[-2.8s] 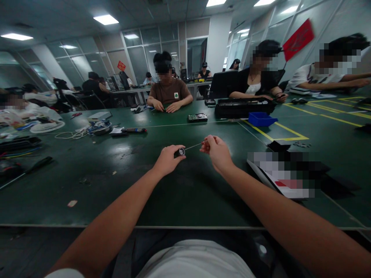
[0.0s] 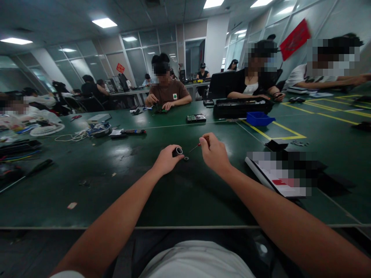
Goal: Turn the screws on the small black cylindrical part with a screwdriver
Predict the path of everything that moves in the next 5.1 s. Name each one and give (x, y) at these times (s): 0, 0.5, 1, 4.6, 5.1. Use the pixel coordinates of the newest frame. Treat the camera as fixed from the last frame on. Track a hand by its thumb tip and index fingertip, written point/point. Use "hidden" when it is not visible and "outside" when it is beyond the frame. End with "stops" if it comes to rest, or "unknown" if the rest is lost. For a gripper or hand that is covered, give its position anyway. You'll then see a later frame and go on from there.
small black cylindrical part: (177, 151) (183, 159) (174, 153) hidden hidden
left hand: (182, 156)/(182, 150) (190, 162)/(187, 155) (180, 155)/(180, 154) unknown

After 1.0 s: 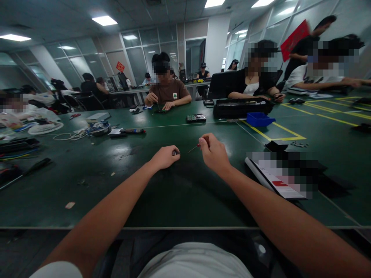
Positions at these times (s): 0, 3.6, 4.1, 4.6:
small black cylindrical part: (174, 153) hidden hidden (72, 158)

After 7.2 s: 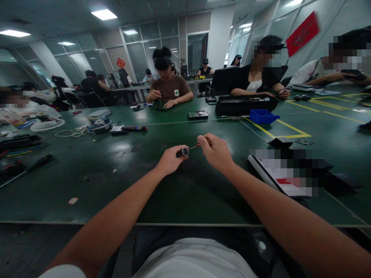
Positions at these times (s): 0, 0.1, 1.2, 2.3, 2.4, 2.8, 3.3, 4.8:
right hand: (199, 138)/(198, 144) (200, 138)/(198, 141) (198, 138)/(199, 143) (203, 134)/(202, 140) (206, 133)/(203, 140) (206, 132)/(203, 139) (199, 140)/(197, 140) (199, 140)/(198, 142)

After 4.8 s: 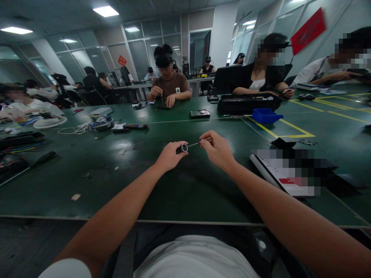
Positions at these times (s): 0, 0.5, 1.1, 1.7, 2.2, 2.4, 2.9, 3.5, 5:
small round insert cap: hidden hidden hidden hidden hidden hidden hidden (187, 150) (204, 161)
right hand: (201, 138)/(200, 141) (202, 137)/(199, 135) (208, 130)/(207, 136) (199, 136)/(202, 143) (204, 136)/(198, 135) (203, 136)/(198, 135) (210, 131)/(208, 137) (205, 133)/(203, 138) (207, 133)/(205, 138)

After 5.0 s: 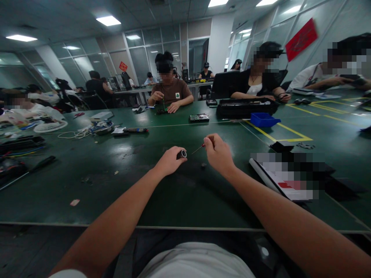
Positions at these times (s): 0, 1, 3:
small black cylindrical part: (181, 154) (192, 159) (20, 178)
small round insert cap: (203, 165) (196, 159) hidden
left hand: (186, 159)/(186, 152) (198, 163)/(198, 161) (14, 176)/(17, 173)
right hand: (206, 138)/(205, 142) (213, 134)/(210, 136) (206, 138)/(204, 142)

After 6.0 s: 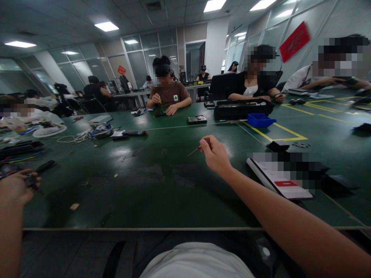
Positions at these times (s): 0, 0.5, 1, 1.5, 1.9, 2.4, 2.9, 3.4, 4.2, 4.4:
small black cylindrical part: (31, 181) (90, 163) (142, 146) (181, 155) (182, 156) (181, 155) (181, 156) (179, 154) (181, 157) (180, 154)
right hand: (202, 140)/(200, 145) (202, 140)/(200, 145) (204, 139)/(202, 143) (206, 137)/(204, 139) (200, 141)/(200, 143) (200, 142)/(199, 144) (198, 141)/(199, 145) (191, 149)/(196, 150) (200, 141)/(198, 147) (203, 142)/(200, 140)

